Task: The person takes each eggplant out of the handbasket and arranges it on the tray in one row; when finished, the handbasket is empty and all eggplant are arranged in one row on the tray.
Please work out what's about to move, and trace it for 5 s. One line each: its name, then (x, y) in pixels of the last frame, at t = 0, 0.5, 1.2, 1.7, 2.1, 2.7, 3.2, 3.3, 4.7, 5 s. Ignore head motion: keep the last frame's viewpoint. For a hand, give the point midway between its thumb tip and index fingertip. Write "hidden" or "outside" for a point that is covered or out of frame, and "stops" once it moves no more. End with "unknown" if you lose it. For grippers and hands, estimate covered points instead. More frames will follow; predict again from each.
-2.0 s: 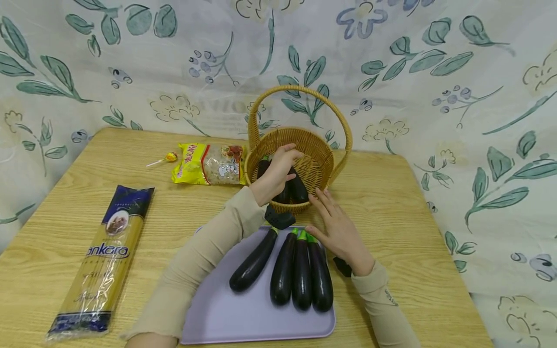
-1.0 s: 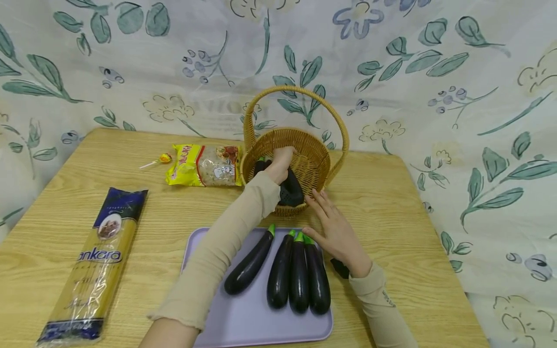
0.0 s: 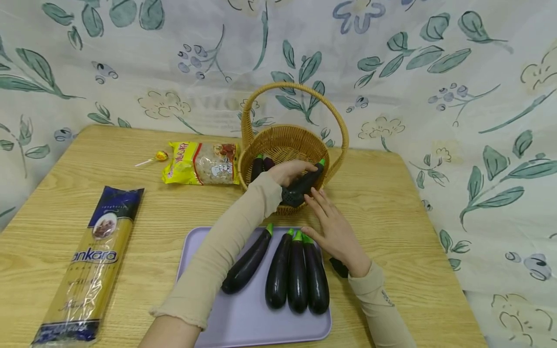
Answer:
dark eggplant with green stem: (305, 181) (295, 168) (250, 200) (231, 229) (239, 250) (233, 263) (227, 263) stops
left hand: (310, 171) (297, 150) (254, 177) (237, 207) (244, 227) (235, 237) (229, 211) (233, 202) (274, 145) (273, 147)

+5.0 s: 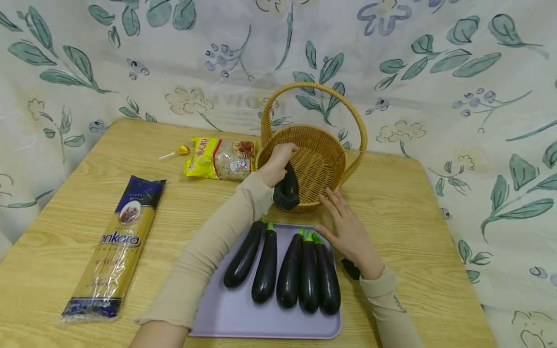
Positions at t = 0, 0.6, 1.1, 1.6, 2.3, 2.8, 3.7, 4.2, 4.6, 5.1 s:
purple eggplant with pale stem: (291, 179) (295, 177) (304, 177) (303, 176) (300, 164) (293, 163) (228, 218) (227, 245) (232, 254) (231, 257)
left hand: (290, 146) (291, 147) (305, 158) (301, 167) (303, 151) (293, 143) (230, 192) (229, 218) (235, 227) (234, 230)

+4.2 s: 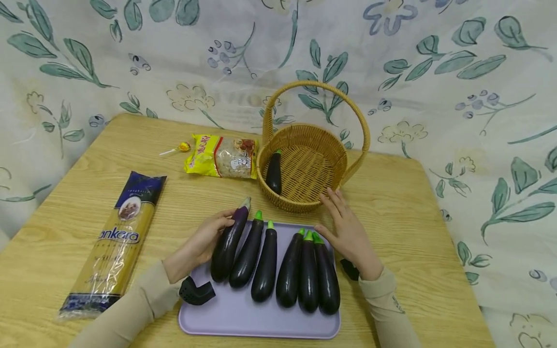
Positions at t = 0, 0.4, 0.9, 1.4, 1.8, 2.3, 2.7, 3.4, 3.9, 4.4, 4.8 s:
purple eggplant with pale stem: (228, 244) (234, 253) (232, 256) (226, 256) (233, 256) (227, 254) stops
dark eggplant with green stem: (274, 173) (274, 173) (274, 173) (274, 173) (274, 173) (274, 173) (274, 173) (274, 173) (283, 169) (301, 174) (317, 177)
left hand: (230, 216) (236, 225) (234, 229) (231, 224) (235, 225) (241, 187) (273, 158) (280, 142) (280, 140) (290, 152) (297, 158)

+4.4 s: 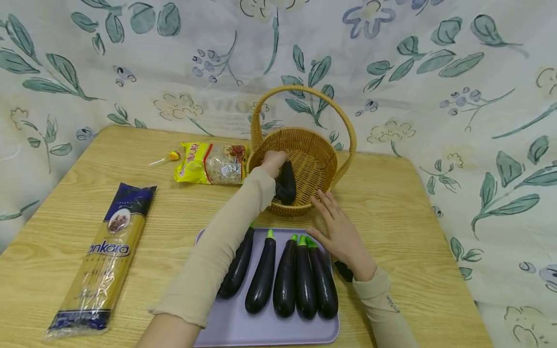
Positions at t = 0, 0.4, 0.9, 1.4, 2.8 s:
dark eggplant with green stem: (286, 179) (301, 182) (302, 183) (293, 177) (251, 178)
left hand: (280, 156) (287, 161) (294, 166) (293, 161) (245, 153)

